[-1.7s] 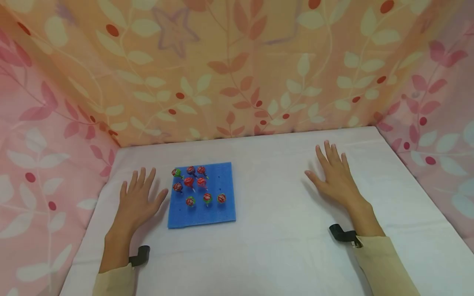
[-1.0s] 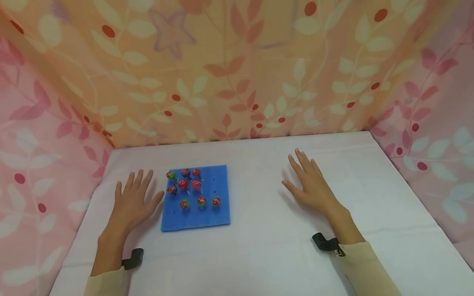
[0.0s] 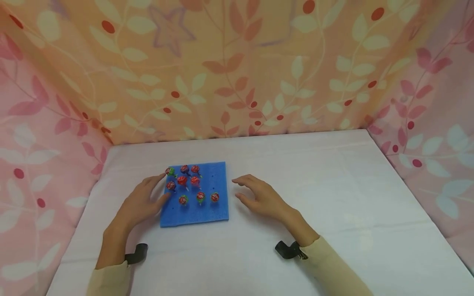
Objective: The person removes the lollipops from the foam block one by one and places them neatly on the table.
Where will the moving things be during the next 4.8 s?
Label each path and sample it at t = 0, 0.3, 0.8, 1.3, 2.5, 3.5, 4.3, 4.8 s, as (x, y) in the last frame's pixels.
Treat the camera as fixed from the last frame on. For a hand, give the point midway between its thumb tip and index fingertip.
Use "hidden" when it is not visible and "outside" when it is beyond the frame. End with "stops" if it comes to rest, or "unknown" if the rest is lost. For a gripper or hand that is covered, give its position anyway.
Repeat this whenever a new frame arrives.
green-wrapped lollipop: (215, 197) (215, 197) (215, 197) (212, 198) (217, 186) (233, 176) (241, 176) (241, 180)
right hand: (234, 190) (221, 194) (211, 198) (209, 201) (214, 190) (232, 178) (239, 179) (241, 183)

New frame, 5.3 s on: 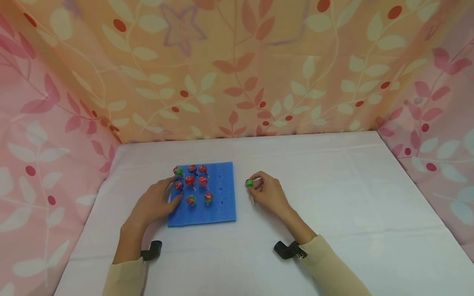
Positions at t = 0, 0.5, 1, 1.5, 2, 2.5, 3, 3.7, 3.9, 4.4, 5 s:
green-wrapped lollipop: (209, 197) (209, 197) (209, 197) (209, 197) (209, 197) (209, 197) (206, 198) (209, 192) (212, 189) (230, 178) (247, 172)
right hand: (249, 185) (249, 184) (249, 182) (235, 181) (221, 189) (208, 200) (201, 202) (205, 195) (208, 191) (226, 180) (245, 175)

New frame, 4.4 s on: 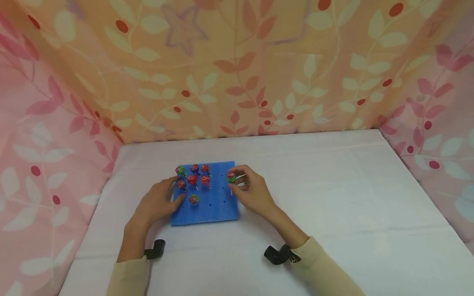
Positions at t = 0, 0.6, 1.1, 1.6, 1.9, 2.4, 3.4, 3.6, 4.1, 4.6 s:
green-wrapped lollipop: (232, 178) (249, 171) (254, 171) (256, 174) (257, 177) stops
right hand: (229, 180) (247, 174) (252, 174) (254, 177) (256, 179) (255, 182) (258, 178) (255, 177) (241, 179) (231, 182)

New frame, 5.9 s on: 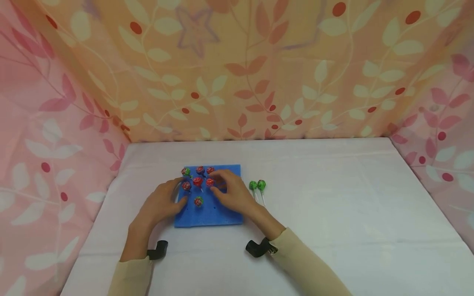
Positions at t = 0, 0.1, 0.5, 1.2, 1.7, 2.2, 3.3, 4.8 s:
pink-wrapped lollipop: (210, 183) (210, 183) (209, 182) (211, 182) (212, 181) (213, 181) (241, 179) (270, 180)
right hand: (208, 183) (208, 184) (207, 184) (209, 184) (210, 182) (211, 184) (238, 182) (268, 183)

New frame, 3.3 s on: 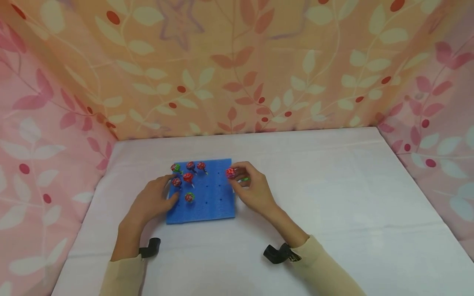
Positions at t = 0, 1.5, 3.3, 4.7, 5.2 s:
pink-wrapped lollipop: (231, 173) (261, 173) (261, 177) hidden (261, 177)
right hand: (229, 176) (259, 176) (263, 178) (234, 171) (222, 172)

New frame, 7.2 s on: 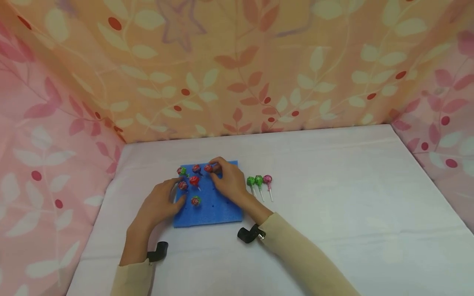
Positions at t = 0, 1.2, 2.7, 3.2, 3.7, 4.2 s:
dark red-wrapped lollipop: (210, 168) (214, 167) (254, 172) (266, 169) (272, 172) (276, 174)
right hand: (208, 169) (211, 169) (253, 176) (264, 173) (270, 175) (273, 177)

